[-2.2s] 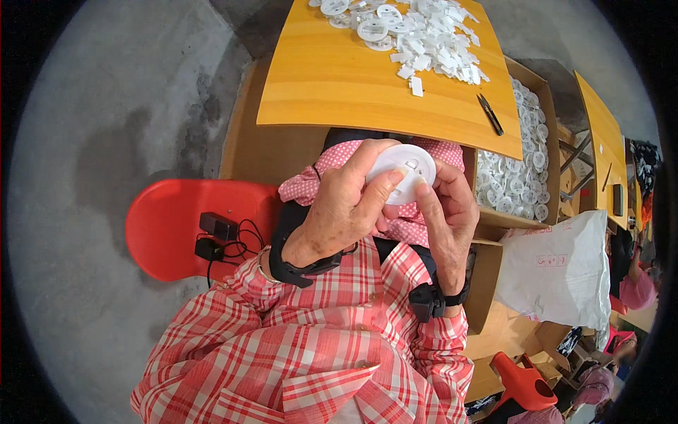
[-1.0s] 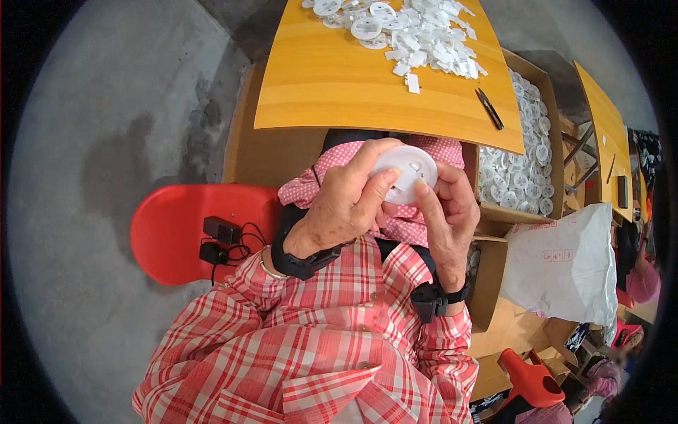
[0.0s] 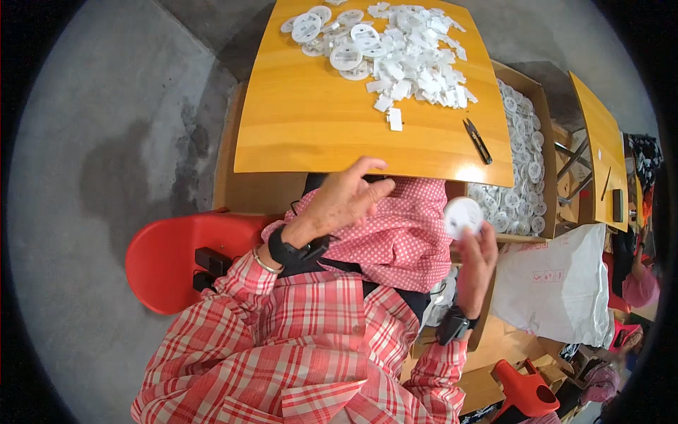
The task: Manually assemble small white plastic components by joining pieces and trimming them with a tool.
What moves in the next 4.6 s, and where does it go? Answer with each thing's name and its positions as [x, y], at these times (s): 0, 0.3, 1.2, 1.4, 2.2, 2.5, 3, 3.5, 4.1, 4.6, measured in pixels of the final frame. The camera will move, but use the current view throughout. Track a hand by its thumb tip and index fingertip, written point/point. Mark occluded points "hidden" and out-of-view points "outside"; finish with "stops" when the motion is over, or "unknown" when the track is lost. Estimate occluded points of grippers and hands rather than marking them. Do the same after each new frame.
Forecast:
white round plastic battery housing: [463, 217] [472, 281] hidden hidden hidden hidden hidden hidden hidden hidden
white round plastic battery housing: [345, 57] [345, 57] [345, 57] [345, 57] [339, 69] [327, 102] [377, 174] [383, 210] [356, 253] [363, 254]
small white rectangular battery cover: [395, 119] [395, 119] [395, 119] [395, 119] [395, 119] [386, 119] [432, 165] [443, 213] [392, 247] [391, 249]
left hand: [391, 187]/[386, 174] [369, 125]/[362, 119] [396, 127]/[386, 112] [378, 92]/[366, 78] [344, 73]/[333, 60] [334, 101]/[326, 100] [368, 162]/[374, 157] [385, 192]/[389, 163] [377, 221]/[382, 184] [379, 228]/[388, 178]
right hand: [467, 234]/[469, 222] [473, 286]/[471, 288] [431, 307]/[434, 311] [430, 308]/[431, 311] [409, 139]/[410, 123] [388, 135]/[391, 108] [434, 158]/[439, 153] [464, 200]/[464, 194] [428, 221]/[436, 217] [428, 220]/[433, 217]

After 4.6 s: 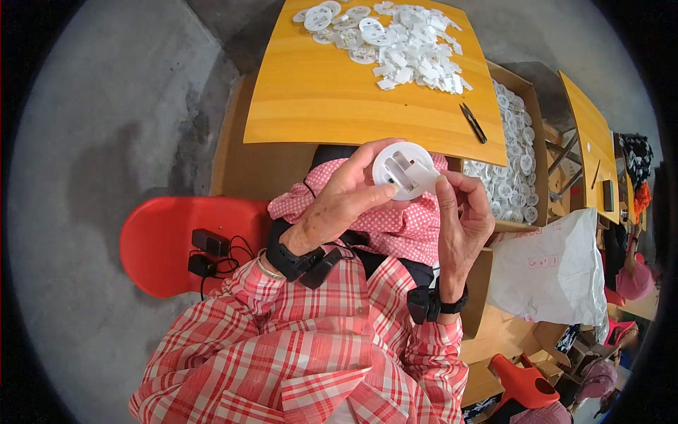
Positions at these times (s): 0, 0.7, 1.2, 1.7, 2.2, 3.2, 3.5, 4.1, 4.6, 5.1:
white round plastic battery housing: [403, 171] [405, 172] [407, 174] [408, 174] [399, 179] [393, 189] [394, 189] [369, 134] [366, 138] [374, 144]
small white rectangular battery cover: [423, 177] [406, 172] [406, 174] [407, 175] [398, 179] [393, 188] [393, 188] [370, 138] [367, 145] [374, 149]
left hand: [395, 186]/[400, 143] [401, 195]/[402, 147] [401, 196]/[401, 147] [402, 199]/[403, 147] [396, 175]/[399, 154] [402, 183]/[395, 166] [401, 183]/[395, 166] [376, 132]/[381, 132] [375, 146]/[373, 136] [377, 141]/[379, 140]
right hand: [439, 182]/[444, 179] [427, 178]/[431, 174] [422, 180]/[430, 178] [422, 183]/[430, 179] [418, 192]/[422, 173] [397, 207]/[415, 193] [399, 207]/[416, 195] [467, 131]/[471, 126] [408, 166]/[414, 145] [387, 173]/[398, 152]

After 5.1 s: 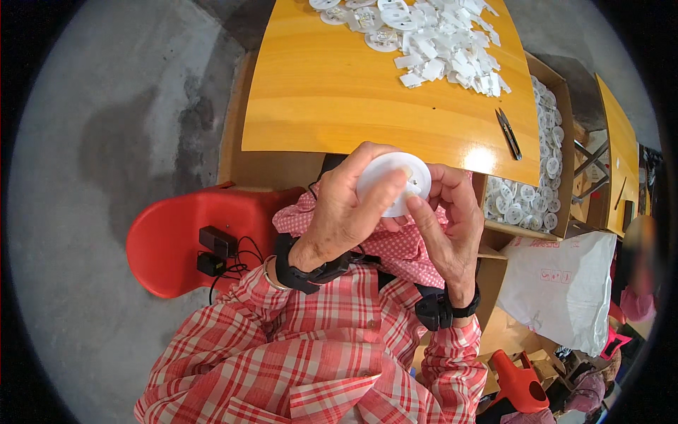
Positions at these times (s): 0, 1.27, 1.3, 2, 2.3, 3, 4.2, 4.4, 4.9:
white round plastic battery housing: [394, 183] [395, 190] [395, 190] [402, 192] [406, 184] [400, 186] [408, 181] [408, 179] [467, 211]
small white rectangular battery cover: [394, 182] [396, 190] [396, 190] [402, 191] [406, 185] [400, 186] [408, 181] [408, 179] [467, 211]
left hand: [399, 171]/[401, 164] [394, 178]/[396, 161] [396, 180]/[396, 160] [408, 187]/[400, 166] [402, 170]/[402, 167] [405, 177]/[400, 168] [411, 176]/[410, 163] [414, 178]/[413, 161] [436, 185]/[436, 171]
right hand: [407, 201]/[422, 176] [411, 204]/[422, 181] [410, 204]/[421, 182] [415, 204]/[427, 186] [416, 196]/[425, 174] [413, 198]/[424, 178] [427, 190]/[427, 173] [425, 190]/[430, 176] [476, 221]/[480, 210]

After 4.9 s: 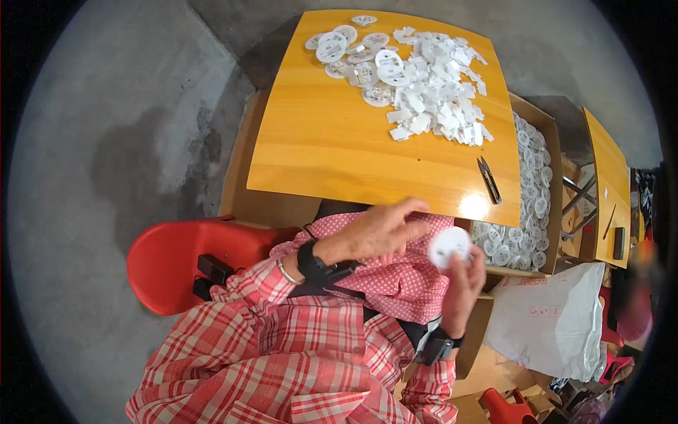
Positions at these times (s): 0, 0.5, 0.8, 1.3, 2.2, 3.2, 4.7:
white round plastic battery housing: [378, 94] [386, 98] [380, 114] [368, 142] [365, 189] [382, 215] hidden
small white rectangular battery cover: hidden hidden hidden hidden hidden [448, 179] [396, 220]
left hand: [420, 223]/[422, 212] [383, 109]/[382, 96] [384, 111]/[386, 93] [371, 156]/[376, 137] [364, 214]/[370, 196] [352, 215]/[379, 181] unknown
right hand: [458, 256]/[463, 247] [446, 329]/[442, 332] [444, 326]/[438, 332] [475, 200]/[478, 191] [431, 142]/[426, 129] [455, 178]/[455, 171] [410, 219]/[417, 214]

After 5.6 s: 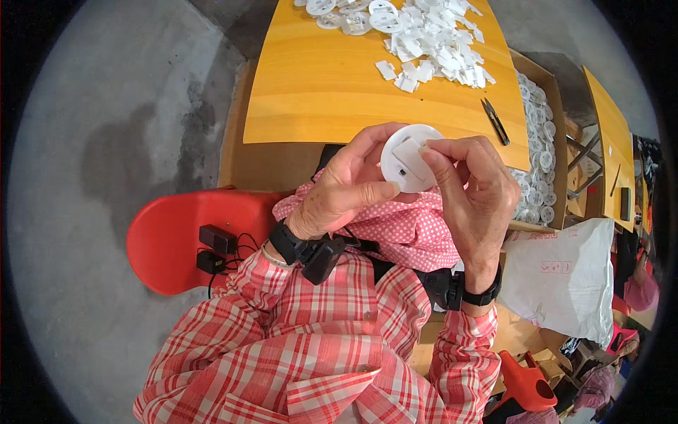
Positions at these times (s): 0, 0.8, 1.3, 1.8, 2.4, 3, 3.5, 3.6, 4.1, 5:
white round plastic battery housing: [413, 158] [418, 149] [418, 151] [417, 158] [406, 154] [410, 168] [414, 164] [415, 165] [423, 172] [412, 171]
small white rectangular battery cover: [414, 159] [420, 150] [418, 151] [417, 158] [407, 154] [410, 167] [414, 166] [415, 166] [423, 171] [412, 171]
left hand: [399, 189]/[402, 123] [406, 179]/[408, 116] [405, 184]/[407, 118] [409, 173]/[410, 130] [403, 147]/[407, 131] [418, 162]/[408, 140] [407, 157]/[410, 145] [409, 165]/[411, 147] [416, 185]/[420, 150] [416, 169]/[412, 152]
right hand: [432, 157]/[441, 153] [438, 148]/[447, 147] [435, 154]/[449, 152] [430, 159]/[445, 151] [416, 177]/[434, 154] [417, 188]/[434, 173] [429, 174]/[437, 158] [430, 177]/[438, 159] [434, 169]/[443, 169] [429, 179]/[433, 166]

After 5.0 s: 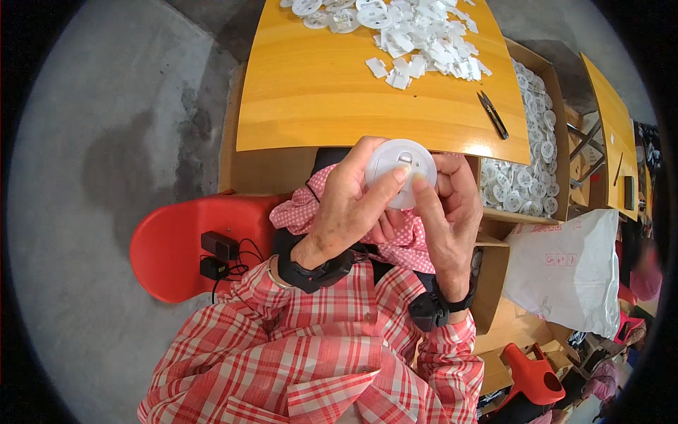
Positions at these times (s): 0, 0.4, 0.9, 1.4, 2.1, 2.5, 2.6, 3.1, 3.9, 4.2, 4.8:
white round plastic battery housing: [400, 174] [403, 168] [415, 168] [428, 183] hidden hidden hidden hidden hidden hidden hidden
white round plastic battery housing: [375, 17] [375, 17] [375, 17] [375, 17] [375, 17] [371, 18] [371, 19] [320, 56] [330, 111] [347, 128] [385, 271]
small white rectangular battery cover: [400, 174] [403, 169] [415, 169] [429, 183] hidden hidden hidden hidden hidden hidden hidden
small white rectangular battery cover: [376, 67] [376, 67] [376, 67] [376, 67] [376, 67] [376, 67] [376, 67] [376, 67] [364, 81] [404, 115] [495, 237]
left hand: [403, 173]/[400, 154] [399, 155]/[405, 153] [412, 173]/[413, 144] [425, 186]/[438, 160] [359, 22]/[341, 23] [364, 22]/[349, 17] [363, 25]/[353, 20] [314, 68]/[327, 63] [331, 121]/[339, 101] [365, 156]/[364, 112] [382, 260]/[402, 178]
right hand: [418, 181]/[422, 167] [431, 170]/[421, 161] [432, 183]/[437, 164] [444, 195]/[451, 181] [455, 290]/[449, 294] [468, 285]/[465, 289] [485, 271]/[483, 272] [437, 110]/[438, 102] [379, 91]/[370, 74] [417, 124]/[411, 105] [515, 227]/[496, 216]

